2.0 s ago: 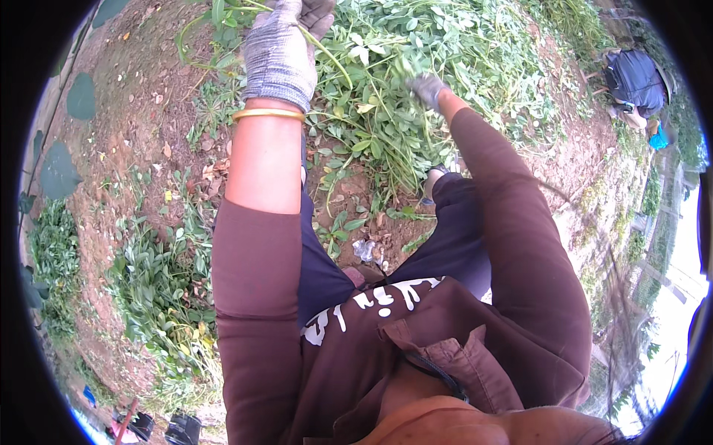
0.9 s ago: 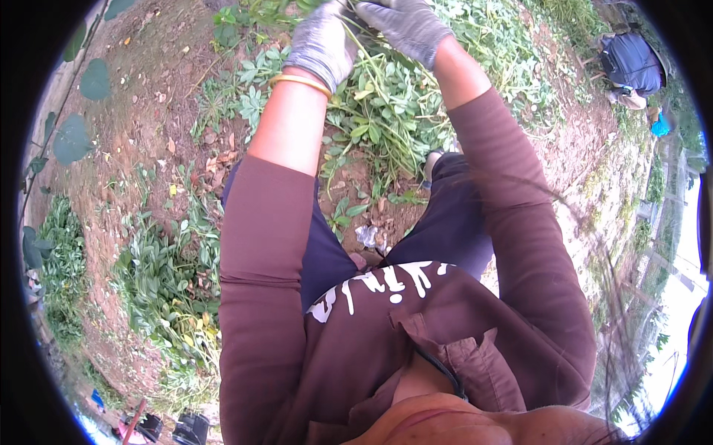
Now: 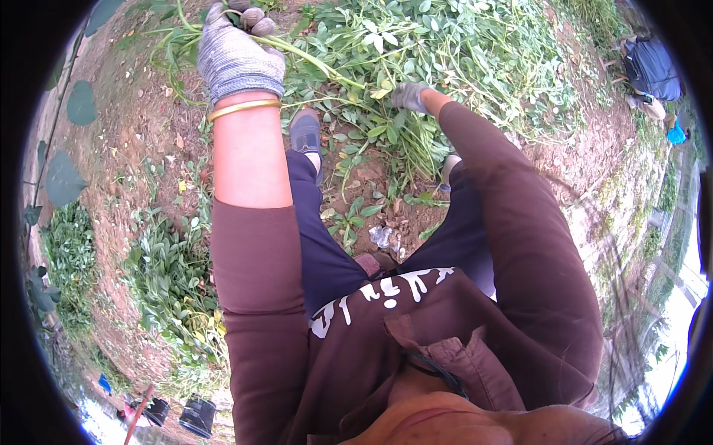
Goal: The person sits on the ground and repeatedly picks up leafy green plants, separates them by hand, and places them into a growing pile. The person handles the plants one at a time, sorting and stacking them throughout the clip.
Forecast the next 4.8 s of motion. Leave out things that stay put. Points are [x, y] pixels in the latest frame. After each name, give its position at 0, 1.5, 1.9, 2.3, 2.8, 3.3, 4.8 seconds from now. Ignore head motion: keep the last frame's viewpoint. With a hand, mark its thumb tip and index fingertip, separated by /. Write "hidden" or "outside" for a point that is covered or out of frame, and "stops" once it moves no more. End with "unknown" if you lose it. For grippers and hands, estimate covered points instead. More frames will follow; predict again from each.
bundle of leafy green stems: [239, 31] [296, 18] [413, 68] [414, 49] [368, 41] [311, 36] [170, 79]
long curved leafy stem: hidden [515, 75] [465, 66] [447, 128] [397, 99] hidden hidden
left hand: [217, 8]/[232, 7] outside [436, 71]/[451, 70] [415, 27]/[424, 45] [346, 4]/outside [310, 8]/outside [114, 70]/[148, 74]
right hand: [400, 101]/[396, 97] [593, 109]/[584, 93] [582, 68]/[576, 57] [555, 48]/[557, 39] [413, 101]/[397, 90] [494, 44]/[492, 31] [466, 37]/[457, 39]

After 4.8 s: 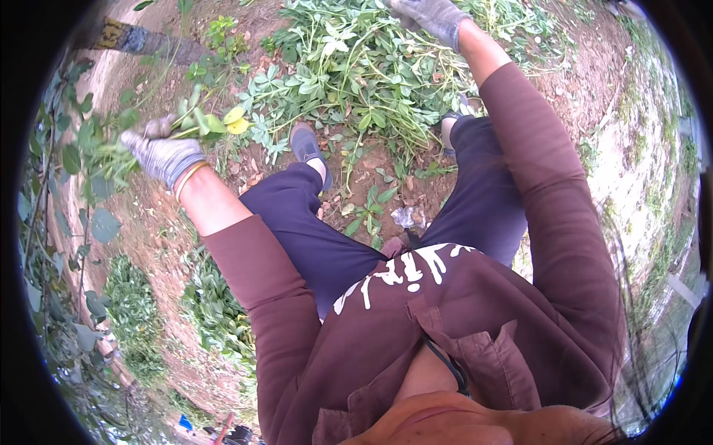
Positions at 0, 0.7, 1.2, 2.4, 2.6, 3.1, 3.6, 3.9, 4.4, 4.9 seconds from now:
bundle of leafy green stems: [162, 133] [190, 96] [226, 80] [191, 112] [204, 94] [222, 87] [214, 77] [215, 74] [301, 80] [302, 93]
handful of long leafy stalks: hidden hidden hidden hidden hidden outside outside outside [406, 57] hidden
left hand: [120, 141]/[145, 136] [163, 83]/[176, 72] [201, 50]/[220, 37] [162, 81]/[178, 97] [167, 72]/[185, 85] [182, 69]/[194, 83] [201, 51]/[214, 54] [209, 51]/[220, 43] [321, 67]/[339, 60] [282, 56]/[298, 63]
right hand: [384, 3]/[381, 8] [334, 78]/[337, 81] outside [358, 80]/[351, 72] [376, 109]/[368, 101] [444, 6]/[442, 5] outside outside outside outside

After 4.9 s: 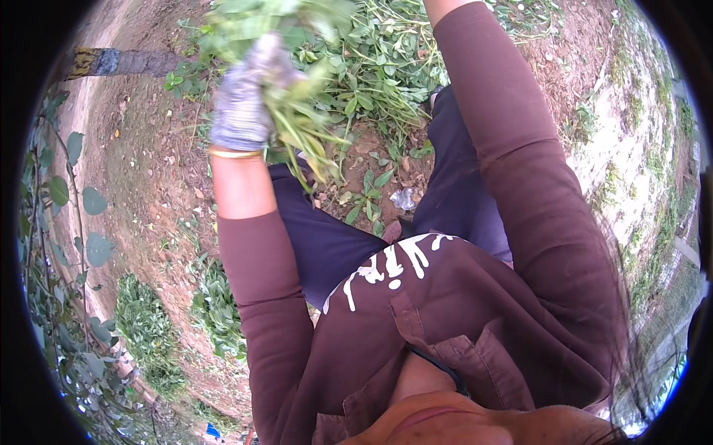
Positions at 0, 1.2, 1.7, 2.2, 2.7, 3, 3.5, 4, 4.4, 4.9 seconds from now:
bundle of leafy green stems: [278, 78] [194, 96] [202, 74] [250, 54] [169, 105] [174, 114] [171, 103] [189, 88] [201, 78] [186, 94]
leafy green stalk: hidden hidden hidden hidden hidden hidden hidden outside outside [423, 2]
left hand: [252, 42]/[271, 48] [148, 86]/[164, 75] [173, 59]/[188, 49] [234, 31]/[256, 18] [129, 96]/[145, 97] [133, 114]/[146, 118] [134, 107]/[145, 106] [148, 87]/[159, 90] [158, 69]/[168, 65] [141, 100]/[151, 103]
right hand: outside outside outside [327, 42]/[319, 36] [318, 27]/[316, 9] [371, 56]/[369, 46] [344, 55]/[352, 51] outside outside [480, 25]/[474, 22]

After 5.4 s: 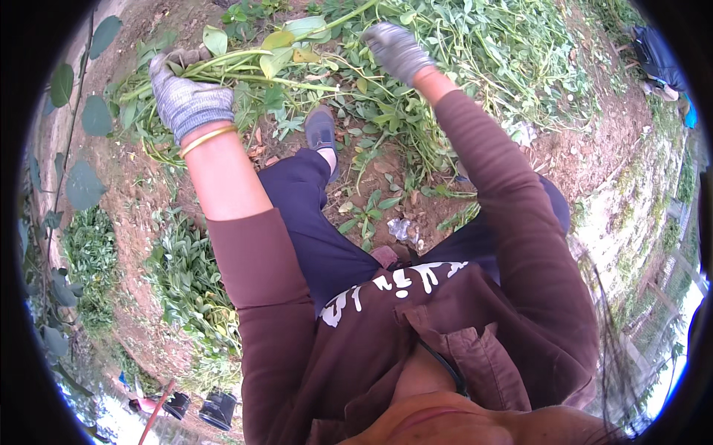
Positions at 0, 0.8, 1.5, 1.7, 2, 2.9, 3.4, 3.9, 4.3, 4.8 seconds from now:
bundle of leafy green stems: [212, 67] [224, 59] [264, 33] [285, 32] [308, 32] [429, 30] [359, 7] [481, 84] [483, 197] [457, 127]
long trailing leafy stem: hidden hidden outside outside outside [607, 8] [649, 43] [630, 104] [543, 156] [612, 169]
left hand: [163, 53]/[173, 59] [174, 38]/[187, 44] [255, 2]/outside outside [320, 7]/outside [438, 38]/[446, 31] outside [497, 92]/[522, 64] [511, 204]/[530, 200] [489, 141]/[502, 123]
right hand: [375, 44]/[366, 37] [382, 109]/[382, 105] unknown

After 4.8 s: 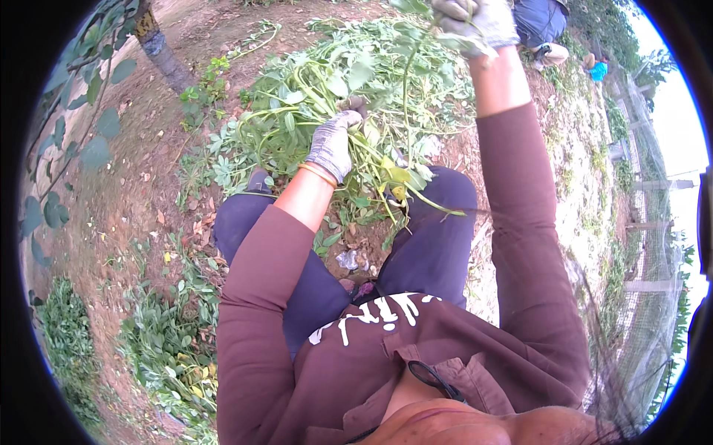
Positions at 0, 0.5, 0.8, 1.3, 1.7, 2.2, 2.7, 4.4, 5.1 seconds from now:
bundle of leafy green stems: [334, 117] [372, 141] [363, 153] [209, 136] [164, 160] [172, 155] [190, 135] [185, 117] [210, 111]
long trailing leafy stem: [412, 61] [396, 105] [387, 149] hidden hidden hidden hidden hidden hidden
thin leafy stem: hidden hidden hidden hidden hidden hidden hidden [315, 148] [320, 14]
left hand: [357, 116]/[363, 103] [403, 151]/[413, 152] [410, 149]/[421, 158] [165, 109]/[180, 97] [133, 143]/[143, 137] [146, 135]/[154, 133] [167, 115]/[175, 112] [155, 110]/[166, 102] [192, 88]/[201, 83]
right hand: outside outside [325, 39]/[340, 51] [371, 86]/[366, 94] [325, 158]/[327, 163] [248, 113]/[262, 117] outside [328, 145]/[330, 142] outside

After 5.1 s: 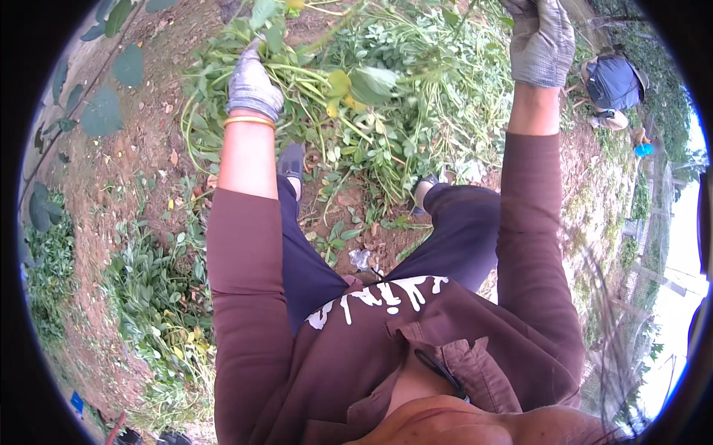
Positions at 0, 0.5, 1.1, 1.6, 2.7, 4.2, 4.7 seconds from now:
bundle of leafy green stems: [273, 72] [283, 67] [266, 79] [325, 70] [451, 94] [145, 220] [109, 401]
left hand: [259, 36]/[272, 33] [266, 35]/[278, 32] [251, 47]/[265, 43] [324, 51]/[336, 46] [405, 107]/[422, 101] [133, 254]/[112, 230] [90, 379]/[84, 379]

